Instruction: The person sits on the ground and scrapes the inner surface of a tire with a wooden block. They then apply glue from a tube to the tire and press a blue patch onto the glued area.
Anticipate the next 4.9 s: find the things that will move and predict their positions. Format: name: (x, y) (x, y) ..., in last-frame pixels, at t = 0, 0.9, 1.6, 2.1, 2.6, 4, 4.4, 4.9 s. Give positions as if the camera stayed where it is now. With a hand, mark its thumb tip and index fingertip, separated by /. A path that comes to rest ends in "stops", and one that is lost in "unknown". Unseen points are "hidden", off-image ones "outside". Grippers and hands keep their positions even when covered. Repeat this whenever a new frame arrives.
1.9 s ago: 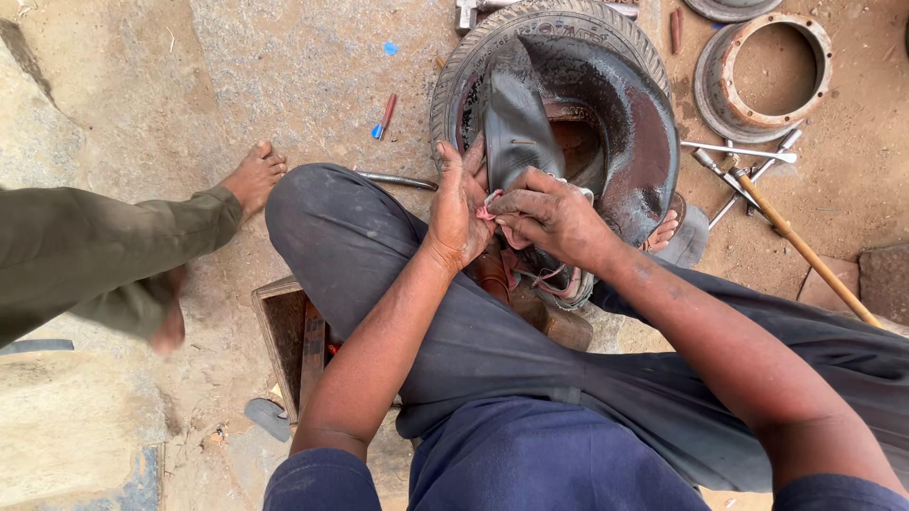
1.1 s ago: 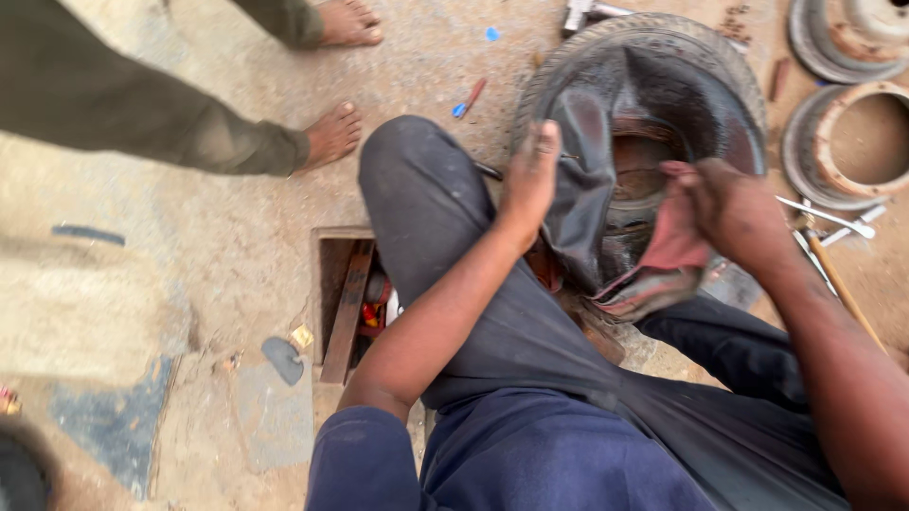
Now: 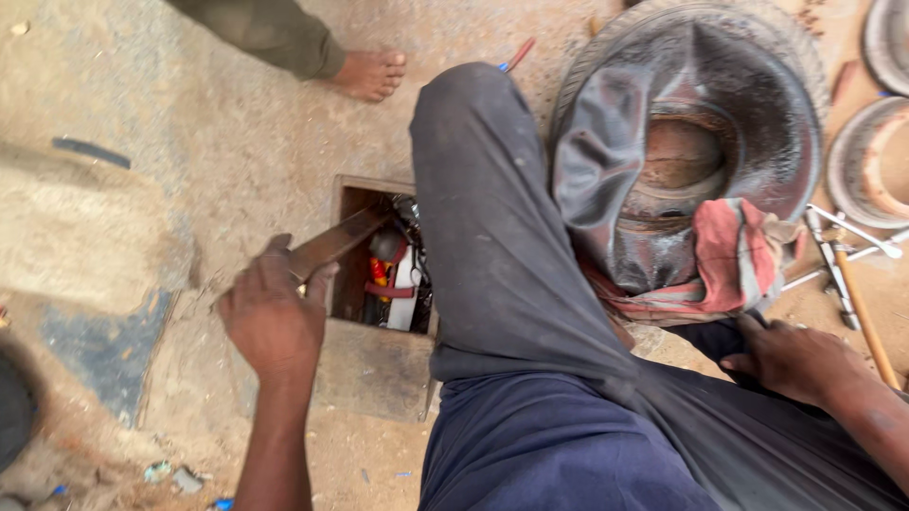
black rubber inner tube: (608, 149) (644, 155) (678, 160) (674, 163) (673, 215) (699, 155) (694, 165) (706, 170)
long wooden sanding block: (315, 253) (711, 440) (710, 450) (710, 450) (710, 450) (710, 450) (709, 449) (786, 248)
small thin stick: hidden hidden (668, 150) (755, 102) (709, 66) hidden hidden hidden
left hand: (331, 268)/(283, 243) (601, 118)/(568, 116) (657, 172)/(651, 159) (640, 169)/(638, 148) (661, 181)/(679, 159) (675, 171)/(681, 142) (665, 188)/(671, 159) (675, 190)/(680, 165)
right hand: (726, 357)/(738, 320) (698, 464)/(721, 420) (710, 187)/(733, 151) (816, 101)/(801, 96) (786, 72)/(770, 57) (718, 349)/(726, 338) (675, 449)/(685, 400) (760, 222)/(825, 176)

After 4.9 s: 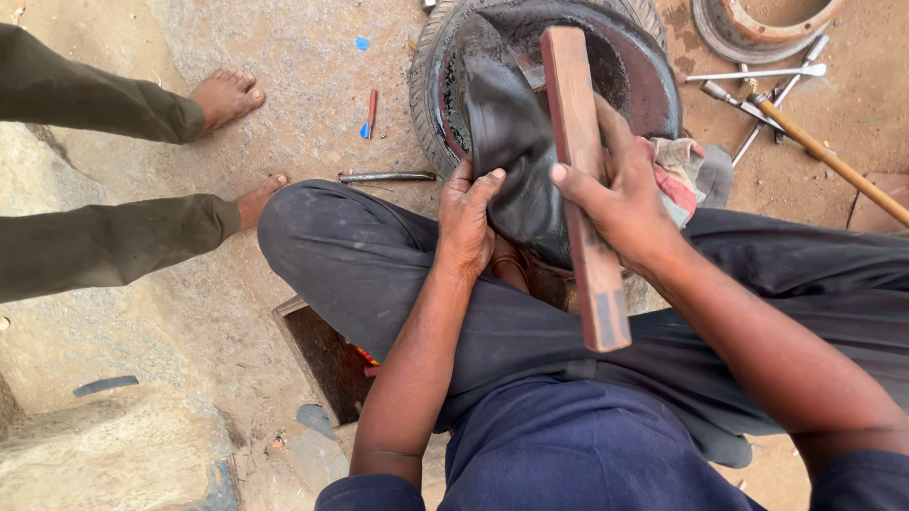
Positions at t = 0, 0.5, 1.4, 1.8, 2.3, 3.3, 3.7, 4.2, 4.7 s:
black rubber inner tube: (511, 139) (491, 113) (501, 104) (524, 115) (515, 109) (532, 125) (535, 120) (550, 118) (555, 122)
long wooden sanding block: (585, 189) (533, 170) (540, 179) (575, 148) (555, 149) (583, 101) (573, 111) (604, 90) (614, 104)
left hand: (499, 173)/(495, 144) (510, 172)/(511, 148) (523, 168)/(526, 145) (524, 170)/(527, 143) (528, 173)/(535, 146) (522, 184)/(528, 162) (527, 184)/(534, 157) (536, 189)/(540, 146) (541, 187)/(547, 156)
right hand: (555, 176)/(593, 90) (508, 161)/(568, 77) (524, 168)/(557, 111) (568, 118)/(606, 63) (545, 135)/(575, 84) (607, 10)/(616, 14) (586, 29)/(600, 27) (636, 10)/(643, 32) (650, 12)/(657, 23)

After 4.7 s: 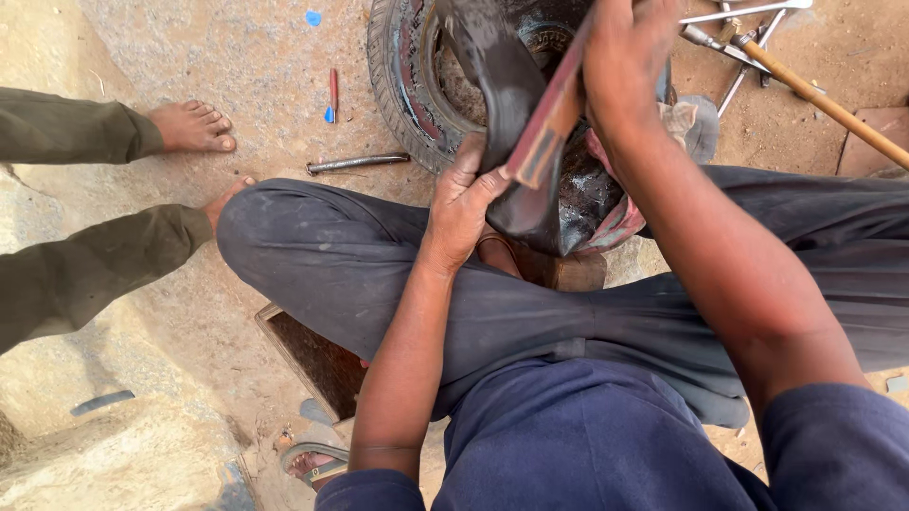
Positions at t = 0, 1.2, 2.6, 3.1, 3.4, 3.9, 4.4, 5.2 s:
long wooden sanding block: (572, 74) (550, 71) (572, 69) (556, 108) (561, 67) (573, 87) (568, 124) (556, 73)
left hand: (506, 170)/(510, 136) (502, 180)/(511, 152) (508, 165)/(504, 125) (499, 159)/(493, 119) (499, 164)/(495, 123) (505, 161)/(506, 130) (504, 158)/(498, 125) (503, 168)/(498, 132)
right hand: outside outside outside (569, 37)/(576, 36) outside (591, 11)/outside (581, 50)/(620, 10) outside

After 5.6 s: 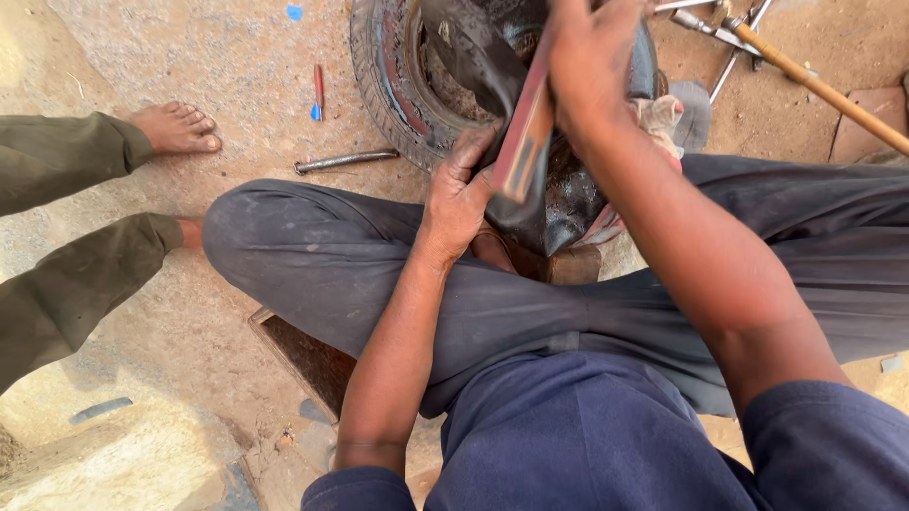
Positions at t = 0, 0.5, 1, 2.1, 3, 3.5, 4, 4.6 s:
black rubber inner tube: (503, 94) (508, 92) (517, 101) (487, 81) (500, 88) (494, 81) (506, 89) (515, 98)
long wooden sanding block: (561, 57) (566, 51) (578, 69) (522, 152) (535, 146) (525, 137) (540, 114) (581, 60)
left hand: (503, 162)/(497, 120) (504, 157)/(499, 115) (506, 155)/(509, 126) (499, 156)/(498, 117) (505, 163)/(506, 118) (500, 159)/(504, 124) (513, 163)/(517, 133) (509, 164)/(509, 125)

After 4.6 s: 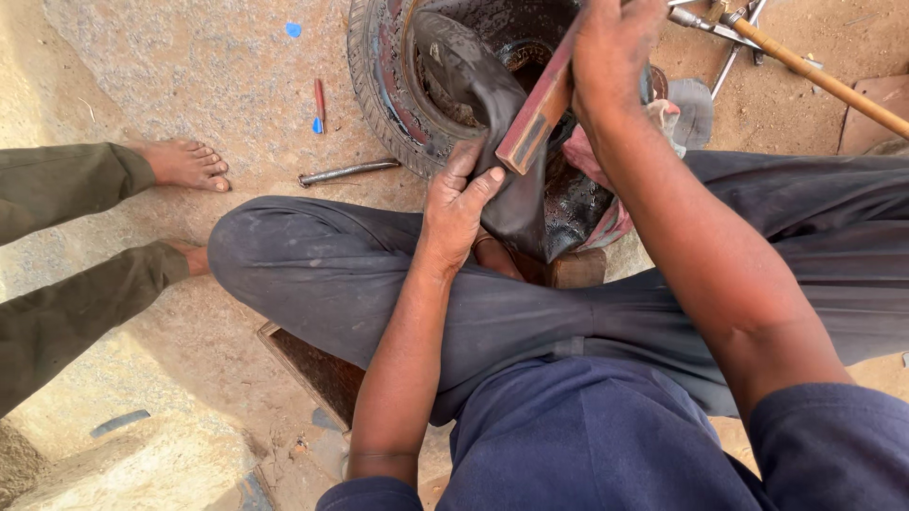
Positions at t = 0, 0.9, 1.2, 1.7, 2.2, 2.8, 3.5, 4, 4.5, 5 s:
black rubber inner tube: (501, 106) (493, 107) (488, 96) (509, 105) (507, 113) (500, 112) (482, 93) (499, 102) (498, 108) (502, 118)
long wooden sanding block: (565, 64) (554, 68) (524, 129) (546, 106) (547, 100) (563, 84) (517, 136) (533, 114) (540, 96) (554, 88)
left hand: (499, 172)/(497, 133) (492, 165)/(483, 128) (502, 178)/(505, 135) (509, 183)/(513, 146) (502, 179)/(498, 143) (493, 171)/(485, 128) (494, 174)/(494, 131) (497, 185)/(506, 156) (492, 181)/(494, 142) (487, 179)/(486, 139)
right hand: outside outside (538, 37)/(548, 15) (556, 43)/(574, 22) (562, 28)/(573, 25) (572, 5)/outside (512, 82)/(547, 18) (536, 55)/(564, 11) (553, 20)/outside (581, 7)/outside

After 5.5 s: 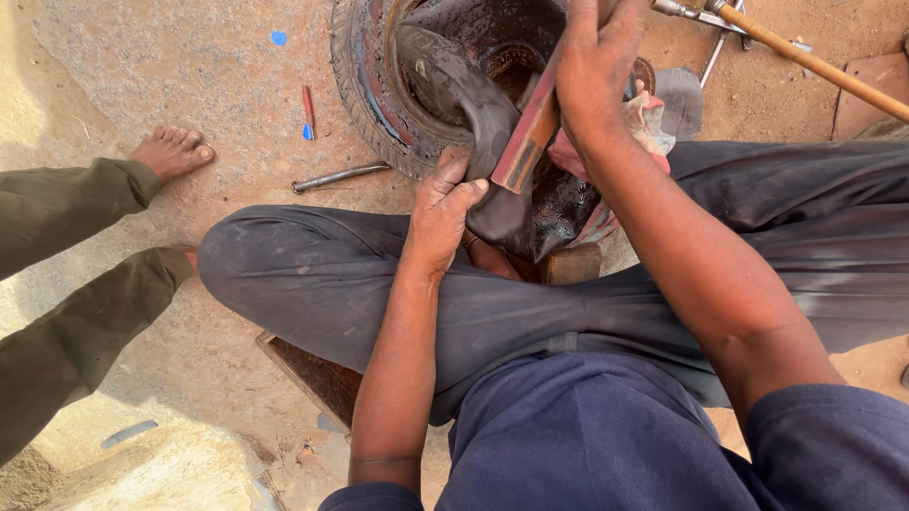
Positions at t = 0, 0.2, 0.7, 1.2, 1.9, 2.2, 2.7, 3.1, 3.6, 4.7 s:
black rubber inner tube: (491, 119) (471, 104) (470, 103) (481, 118) (490, 131) (493, 130) (487, 128) (482, 99) (439, 112) (408, 130)
long wooden sanding block: (551, 82) (513, 159) (507, 154) (514, 140) (546, 119) (536, 100) (537, 87) (532, 89) (528, 145) (524, 162)
left hand: (482, 184)/(492, 157) (483, 182)/(492, 152) (482, 185)/(489, 144) (480, 185)/(492, 151) (478, 181)/(487, 144) (483, 188)/(496, 156) (482, 191)/(493, 157) (486, 187)/(494, 159) (498, 105)/(490, 92) (451, 146)/(442, 125)
right hand: (569, 3)/outside (506, 117)/(520, 79) (511, 81)/(542, 14) (512, 87)/(536, 27) (550, 48)/(579, 11) (548, 24)/(563, 7) outside/(558, 5) (528, 51)/outside (533, 101)/(542, 65) (540, 120)/(520, 102)

